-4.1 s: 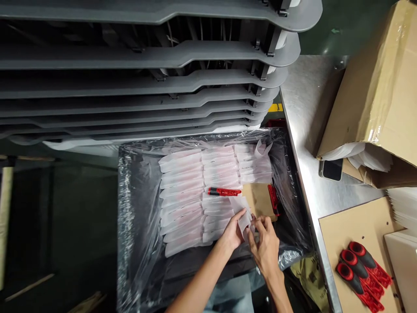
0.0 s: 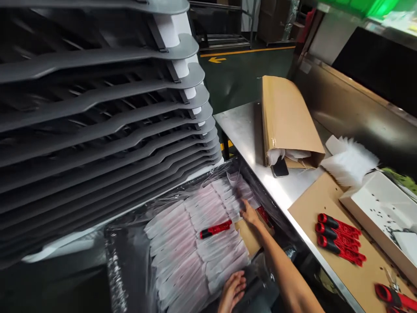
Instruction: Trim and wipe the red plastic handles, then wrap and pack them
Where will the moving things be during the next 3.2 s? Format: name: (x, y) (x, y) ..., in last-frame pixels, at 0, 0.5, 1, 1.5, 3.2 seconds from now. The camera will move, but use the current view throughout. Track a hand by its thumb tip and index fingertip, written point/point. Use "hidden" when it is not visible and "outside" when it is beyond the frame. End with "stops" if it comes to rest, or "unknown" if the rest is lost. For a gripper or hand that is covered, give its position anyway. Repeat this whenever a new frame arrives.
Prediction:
white foam sleeve: (241, 189) (242, 201) (242, 215) (243, 218) (224, 214)
left hand: (241, 273)/(242, 273) (222, 244)/(226, 242) (242, 221)/(249, 227) (246, 223)/(248, 224) (226, 215)/(233, 213)

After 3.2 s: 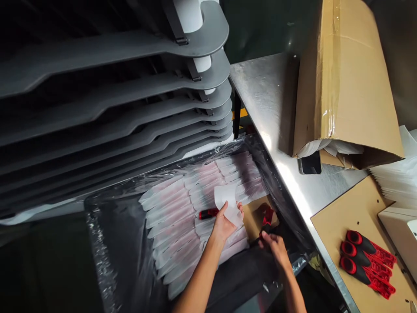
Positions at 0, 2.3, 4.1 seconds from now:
white foam sleeve: (227, 203) (250, 200) (251, 202)
left hand: (230, 203)/(237, 202) (240, 238)/(242, 236) unknown

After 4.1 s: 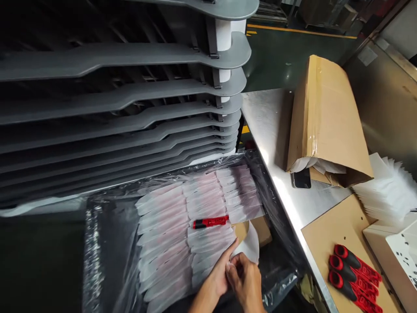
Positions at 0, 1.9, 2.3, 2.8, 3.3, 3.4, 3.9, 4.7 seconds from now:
white foam sleeve: (248, 246) (171, 254) (229, 212) (255, 209) (257, 206) (257, 206) (257, 207) (259, 210)
red and black plastic handle: (210, 222) (213, 225) (259, 258) (274, 273) (275, 276) stops
right hand: (230, 263)/(231, 270) (195, 223)/(191, 228) (254, 285)/(254, 284) (276, 299)/(275, 291) (280, 308)/(282, 299) (280, 306)/(282, 297) (278, 300)/(280, 294) (283, 306)/(284, 295)

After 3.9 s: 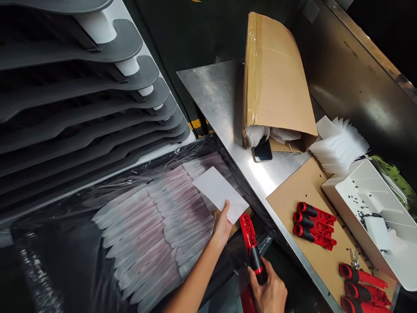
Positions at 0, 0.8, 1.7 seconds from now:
white foam sleeve: (226, 191) (226, 193) (241, 208)
right hand: (253, 265)/(258, 259) (253, 269)/(259, 259) (246, 259)/(264, 242)

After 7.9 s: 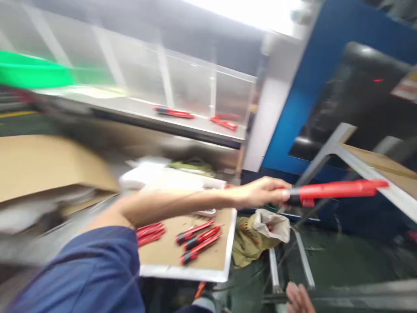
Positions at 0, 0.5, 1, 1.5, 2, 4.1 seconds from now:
red and black plastic handle: (334, 191) outside (155, 305) (186, 231) (190, 226) (190, 226)
red and black plastic handle: hidden (136, 231) (136, 231) (136, 231) (140, 233) outside
left hand: (294, 197)/(297, 198) outside outside/(148, 309) (120, 245)/(131, 236) (128, 236)/(132, 234) outside

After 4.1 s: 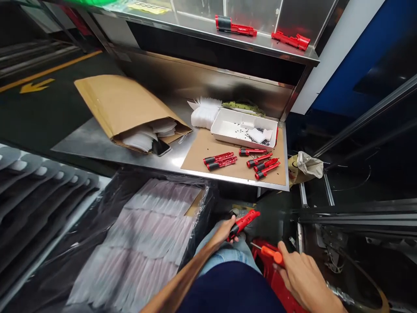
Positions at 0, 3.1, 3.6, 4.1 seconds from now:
red and black plastic handle: (243, 223) (175, 215) stops
red and black plastic handle: (222, 164) (218, 169) (254, 217) (261, 214)
orange air blow gun: (272, 254) hidden (272, 245) (291, 231)
left hand: (237, 214)/(245, 219) (211, 164)/(219, 175) (254, 204)/(256, 213) (260, 215)/(261, 215)

